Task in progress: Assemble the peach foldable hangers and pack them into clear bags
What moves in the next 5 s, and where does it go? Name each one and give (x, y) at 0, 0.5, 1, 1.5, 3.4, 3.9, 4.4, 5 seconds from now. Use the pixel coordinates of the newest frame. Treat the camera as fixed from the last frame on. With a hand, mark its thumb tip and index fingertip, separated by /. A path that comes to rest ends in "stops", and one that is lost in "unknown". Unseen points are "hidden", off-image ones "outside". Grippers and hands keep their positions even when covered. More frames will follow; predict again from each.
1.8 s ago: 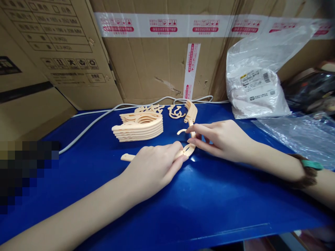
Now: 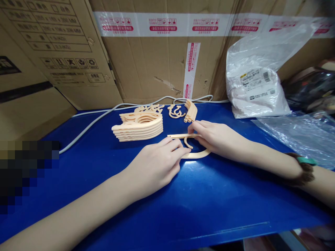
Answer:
peach foldable hanger: (194, 146) (194, 146) (194, 146) (186, 148) (200, 135) (210, 123) (208, 125) (208, 126)
small peach hanger clip: hidden hidden hidden hidden hidden (176, 118) (175, 146) (177, 148)
left hand: (179, 159)/(189, 154) (183, 158)/(189, 157) (184, 159)/(189, 157) (184, 147)/(188, 148) unknown
right hand: (198, 135)/(192, 137) (202, 137)/(192, 135) (202, 136)/(190, 134) (184, 154)/(186, 152) (185, 157)/(184, 153) (192, 136)/(193, 132) (191, 138)/(191, 134) (190, 137)/(192, 136)

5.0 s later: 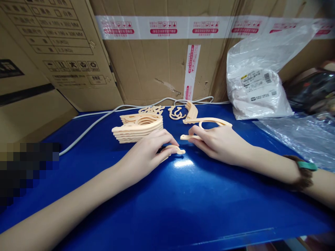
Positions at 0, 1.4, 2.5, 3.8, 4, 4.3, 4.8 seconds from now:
peach foldable hanger: (208, 128) (201, 134) (199, 132) (193, 143) (195, 141) (196, 139) (196, 138)
small peach hanger clip: (177, 151) (171, 147) (170, 148) (175, 150) stops
left hand: (179, 148)/(179, 152) (171, 145)/(161, 158) (184, 153)/(165, 162) (178, 158)/(166, 159) (177, 159)/(166, 162) stops
right hand: (190, 139)/(192, 137) (193, 154)/(184, 151) (188, 154)/(190, 153) (186, 159)/(192, 163) (186, 161)/(187, 163) (185, 160)/(189, 160) (186, 161)/(189, 160)

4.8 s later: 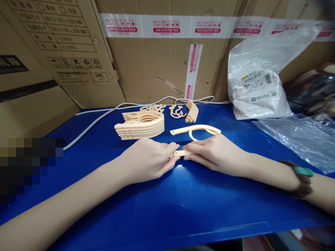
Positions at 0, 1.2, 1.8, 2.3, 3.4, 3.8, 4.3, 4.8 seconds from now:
peach foldable hanger: (197, 136) (197, 141) (196, 138) (196, 142) (198, 142) (197, 143) (193, 153) (193, 157)
small peach hanger clip: (175, 148) (176, 148) (172, 156) (177, 143) (190, 151) (183, 156) hidden hidden
left hand: (176, 156)/(166, 159) (177, 155)/(166, 160) (169, 158)/(167, 162) (169, 147)/(178, 153) (181, 161)/(178, 160) (178, 158)/(181, 159) (177, 159)/(180, 161) (176, 152)/(178, 153)
right hand: (186, 157)/(189, 157) (194, 136)/(196, 137) (200, 129)/(192, 129) (200, 129)/(195, 131) (200, 129)/(196, 130) (198, 132)/(196, 134) (195, 148)/(194, 149) (192, 158)/(197, 155)

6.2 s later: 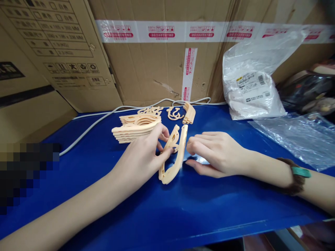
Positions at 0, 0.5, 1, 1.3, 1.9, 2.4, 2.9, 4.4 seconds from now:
peach foldable hanger: (173, 159) (173, 154) (173, 152) (170, 156) (169, 156) (177, 158) (178, 154) (175, 147)
small peach hanger clip: (171, 143) (172, 141) (177, 141) (177, 143) (176, 143) hidden hidden hidden
small peach hanger clip: (174, 134) (179, 131) (187, 129) (194, 129) (196, 120) (188, 139) (194, 140) (199, 144)
left hand: (172, 148)/(169, 140) (174, 145)/(174, 137) (172, 145)/(174, 142) (169, 145)/(170, 148) (163, 147)/(166, 148) (192, 170)/(187, 154) (187, 162)/(182, 165) (183, 154)/(182, 157)
right hand: (187, 161)/(189, 157) (180, 157)/(174, 150) (193, 119)/(191, 123) (199, 112)/(196, 114) (190, 124)/(192, 125) (191, 142)/(192, 145) (195, 142)/(199, 150) (193, 150)/(200, 157)

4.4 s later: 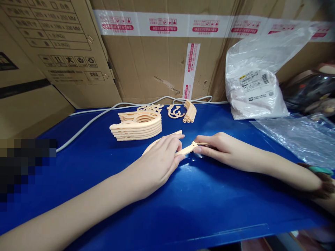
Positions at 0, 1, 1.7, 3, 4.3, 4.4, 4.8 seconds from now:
peach foldable hanger: (175, 146) (175, 147) (173, 149) (173, 151) (173, 159) (174, 158) (175, 153)
small peach hanger clip: (200, 144) (198, 146) (200, 150) (208, 154) (210, 165) (207, 162) (197, 150)
left hand: (183, 154)/(182, 156) (187, 157)/(187, 157) (187, 160)/(188, 156) (187, 162)/(187, 162) (174, 158)/(185, 145) (175, 155)/(183, 141) (177, 152)/(182, 140)
right hand: (193, 150)/(201, 157) (198, 152)/(196, 152) (198, 154)/(192, 151) (196, 160)/(193, 159) (210, 183)/(204, 176) (210, 178)/(205, 178) (211, 161)/(197, 165)

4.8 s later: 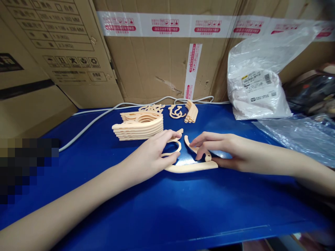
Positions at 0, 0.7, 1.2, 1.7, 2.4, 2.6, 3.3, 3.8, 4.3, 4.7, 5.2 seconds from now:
peach foldable hanger: (177, 153) (174, 159) (179, 154) (179, 154) (179, 157) (185, 158) (192, 160) (192, 143) (190, 142) (190, 143) (170, 112)
small peach hanger clip: hidden hidden hidden hidden (180, 142) (180, 145) (180, 150) (176, 137) (177, 137) (177, 137) (152, 108)
small peach hanger clip: (199, 151) (201, 179) (197, 154) (193, 152) (191, 152) (192, 151) (178, 162) (177, 152) (175, 150) (175, 151) (153, 121)
left hand: (179, 152)/(184, 140) (180, 152)/(183, 139) (182, 156)/(181, 141) (182, 156)/(183, 143) (177, 149)/(185, 147) (174, 149)/(188, 142) (189, 179)/(188, 134) (188, 163)/(186, 128) (185, 160)/(187, 129) (182, 159)/(185, 128) (165, 132)/(164, 97)
right hand: (213, 161)/(199, 165) (202, 194)/(185, 190) (197, 163)/(190, 158) (195, 158)/(189, 155) (197, 156)/(192, 150) (201, 147)/(196, 143) (201, 142)/(197, 142) (202, 137)/(213, 148) (201, 138)/(213, 148) (201, 139)/(212, 149) (206, 128)/(195, 135)

